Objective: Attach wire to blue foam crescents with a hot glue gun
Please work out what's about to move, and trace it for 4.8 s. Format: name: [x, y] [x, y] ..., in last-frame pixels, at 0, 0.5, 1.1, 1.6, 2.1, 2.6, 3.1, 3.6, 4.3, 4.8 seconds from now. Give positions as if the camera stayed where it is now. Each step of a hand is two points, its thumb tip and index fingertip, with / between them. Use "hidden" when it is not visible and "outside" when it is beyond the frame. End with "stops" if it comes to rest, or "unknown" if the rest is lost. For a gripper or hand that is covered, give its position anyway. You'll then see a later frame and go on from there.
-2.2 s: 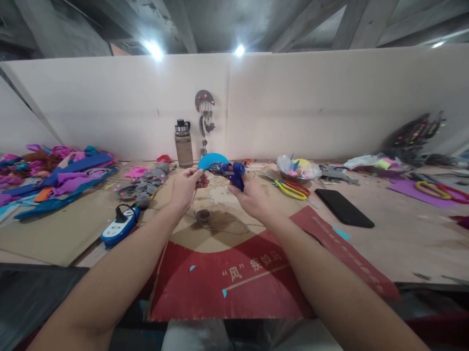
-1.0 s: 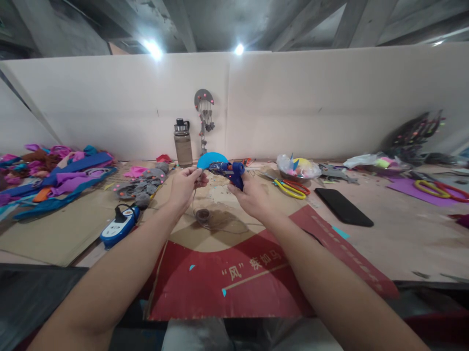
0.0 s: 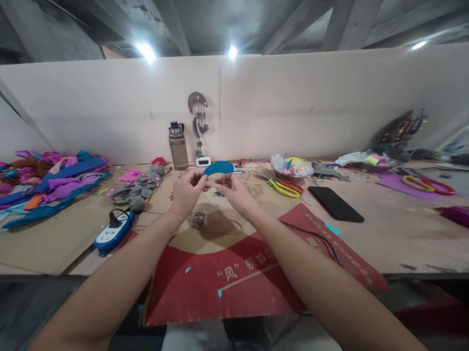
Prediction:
blue foam crescent: [219, 167] [222, 167] [223, 163] [228, 165] [231, 164] [231, 164] [228, 181] [217, 163] [213, 162] [200, 159]
left hand: [208, 175]/[208, 177] [209, 176]/[211, 175] [210, 173]/[210, 174] [214, 176]/[215, 178] [216, 177]/[217, 180] [216, 176]/[215, 182] [215, 185]/[215, 189] [221, 187]/[220, 190] [221, 186]/[221, 188] [214, 178]/[212, 180]
right hand: [218, 184]/[222, 181] [210, 180]/[214, 179] [211, 176]/[214, 177] [221, 174]/[221, 176] [221, 175]/[221, 177] [220, 177]/[220, 179] [216, 185]/[217, 186] [219, 182]/[222, 183] [225, 177]/[229, 184] [223, 180]/[222, 183]

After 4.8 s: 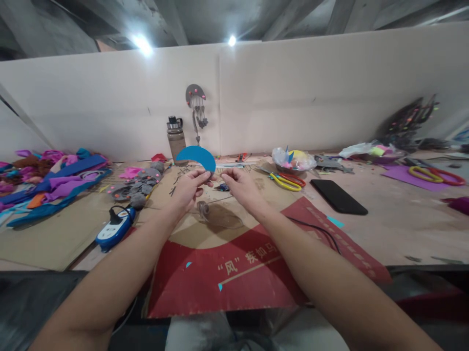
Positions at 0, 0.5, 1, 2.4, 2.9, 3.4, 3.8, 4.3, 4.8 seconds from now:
blue foam crescent: [198, 154] [173, 146] [163, 151] [188, 153] [188, 153] [190, 154] [190, 154] [188, 152] [186, 152]
dark blue hot glue gun: [226, 187] [226, 187] [226, 187] [241, 160] [222, 166] stops
coil of gray wire: [203, 209] [211, 208] [210, 209] stops
left hand: [213, 173]/[212, 175] [189, 160]/[187, 163] [179, 162]/[178, 164] [201, 171]/[201, 174] [202, 172]/[202, 177] [203, 172]/[203, 177] [203, 172]/[203, 177] [202, 170]/[202, 176] [200, 169]/[200, 174]
right hand: [222, 175]/[221, 178] [218, 180]/[218, 186] [237, 174]/[233, 195] [239, 173]/[238, 171] [223, 180]/[222, 167] stops

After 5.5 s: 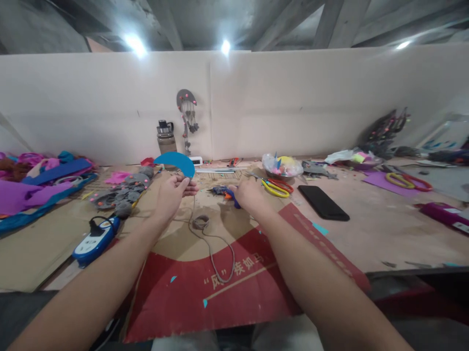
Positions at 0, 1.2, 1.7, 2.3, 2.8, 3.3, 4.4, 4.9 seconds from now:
blue foam crescent: [177, 160] [193, 165] [199, 165] [205, 175] [222, 170] [223, 168] [219, 170] [205, 161]
left hand: [192, 178]/[191, 182] [207, 184]/[207, 187] [209, 186]/[207, 191] [208, 195]/[206, 197] [213, 191]/[217, 192] [209, 186]/[211, 189] [204, 184]/[204, 184] [192, 177]/[192, 180]
right hand: [229, 186]/[236, 189] [214, 182]/[215, 186] [211, 185]/[213, 187] [209, 191]/[206, 184] [213, 184]/[220, 185] [214, 183]/[214, 186] [212, 184]/[211, 189] [223, 184]/[222, 190]

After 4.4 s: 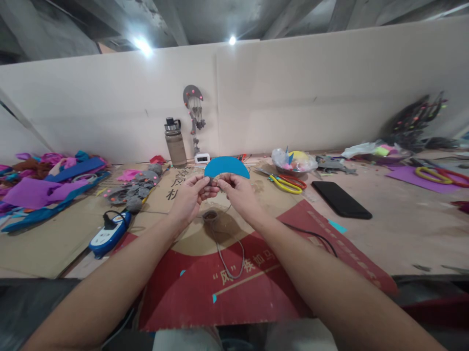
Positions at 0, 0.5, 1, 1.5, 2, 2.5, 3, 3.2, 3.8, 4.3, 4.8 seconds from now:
blue foam crescent: [226, 165] [211, 155] [211, 159] [197, 164] [207, 159] [207, 159] [203, 158] [201, 156] [206, 159] [202, 155] [204, 156]
dark blue hot glue gun: hidden [229, 187] [252, 163] [223, 165] [220, 171] [220, 172] [221, 171] [222, 170] [221, 172] [223, 170] [223, 167]
left hand: [211, 179]/[211, 179] [199, 172]/[199, 175] [199, 172]/[199, 176] [197, 173]/[196, 176] [198, 173]/[198, 177] [198, 173]/[198, 177] [194, 171]/[195, 175] [193, 170]/[193, 174] [199, 173]/[198, 177] [193, 170]/[193, 173] [195, 171]/[195, 175]
right hand: [219, 179]/[218, 184] [231, 179]/[230, 186] [243, 175]/[242, 171] [221, 179]/[220, 170] stops

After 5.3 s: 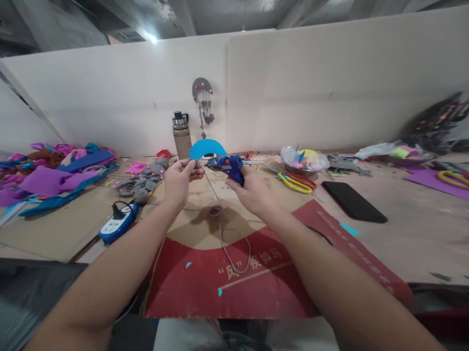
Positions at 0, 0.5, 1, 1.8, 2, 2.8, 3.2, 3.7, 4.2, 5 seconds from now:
blue foam crescent: [207, 146] [217, 153] [229, 156] [237, 155] [240, 160] [230, 176] [225, 168] [209, 160] [206, 157] [196, 151]
dark blue hot glue gun: [231, 166] [240, 185] [233, 184] [233, 184] [233, 184] [233, 184] [233, 184] [233, 184] [233, 184] [240, 185]
left hand: [197, 161]/[197, 163] [205, 165]/[205, 167] [215, 169]/[216, 172] [219, 170]/[219, 175] [221, 173]/[220, 179] [224, 185]/[221, 187] [232, 185]/[228, 188] [223, 178]/[223, 185] [220, 174]/[217, 179] [211, 169]/[211, 173]
right hand: [228, 179]/[229, 169] [241, 182]/[248, 185] [223, 169]/[224, 176] stops

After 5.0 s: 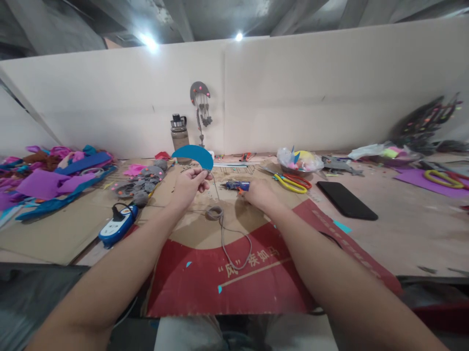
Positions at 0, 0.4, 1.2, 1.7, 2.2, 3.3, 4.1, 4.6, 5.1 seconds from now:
blue foam crescent: [195, 153] [208, 157] [209, 155] [213, 156] [220, 165] [236, 161] [237, 161] [237, 160] [218, 168]
dark blue hot glue gun: [238, 186] [252, 184] hidden hidden hidden hidden hidden hidden hidden
left hand: [210, 170]/[210, 175] [219, 176]/[219, 180] [223, 175]/[221, 180] [222, 176]/[219, 182] [223, 187]/[221, 191] [221, 177]/[221, 180] [221, 178]/[218, 180] [218, 178]/[222, 180] [225, 184]/[225, 186]
right hand: [241, 189]/[246, 188] [219, 181]/[220, 178] [226, 174]/[231, 179] [225, 176]/[230, 178] [225, 186]/[220, 175] [226, 176]/[226, 180] [227, 175]/[227, 178] [226, 175]/[226, 180] [224, 180]/[225, 175]

